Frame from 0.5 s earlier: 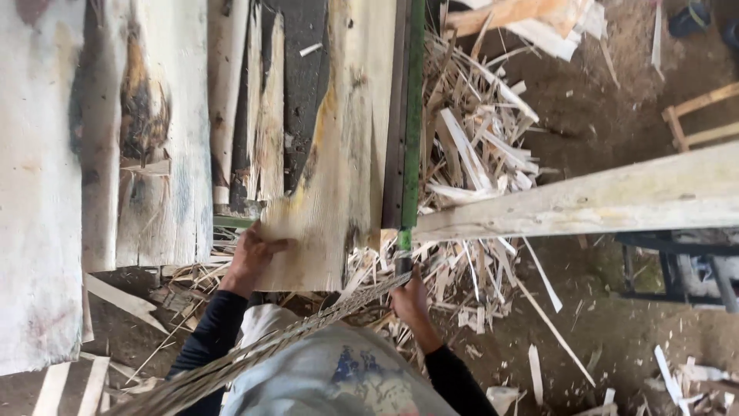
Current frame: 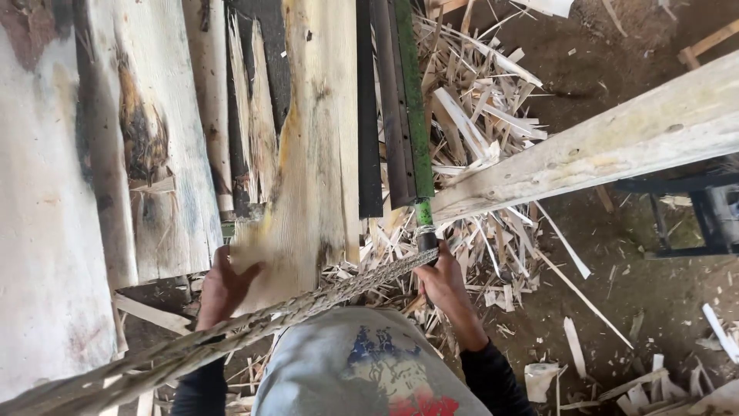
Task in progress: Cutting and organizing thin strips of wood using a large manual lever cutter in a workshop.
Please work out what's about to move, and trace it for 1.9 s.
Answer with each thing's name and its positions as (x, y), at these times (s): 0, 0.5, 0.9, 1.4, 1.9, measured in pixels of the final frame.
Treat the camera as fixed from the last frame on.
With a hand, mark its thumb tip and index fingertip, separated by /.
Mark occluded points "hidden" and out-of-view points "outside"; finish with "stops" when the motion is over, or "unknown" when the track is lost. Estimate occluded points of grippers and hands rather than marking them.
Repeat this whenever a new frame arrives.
wide pale wood veneer sheet: (318, 156) (327, 142) (318, 124) (357, 153) (352, 154)
green cutter lever with blade: (412, 121) (428, 122) (427, 115) (429, 116) (424, 112)
left hand: (264, 267)/(239, 249) (385, 184)/(353, 146) (352, 170)/(341, 154) (314, 155)/(317, 141) (330, 202)/(319, 178)

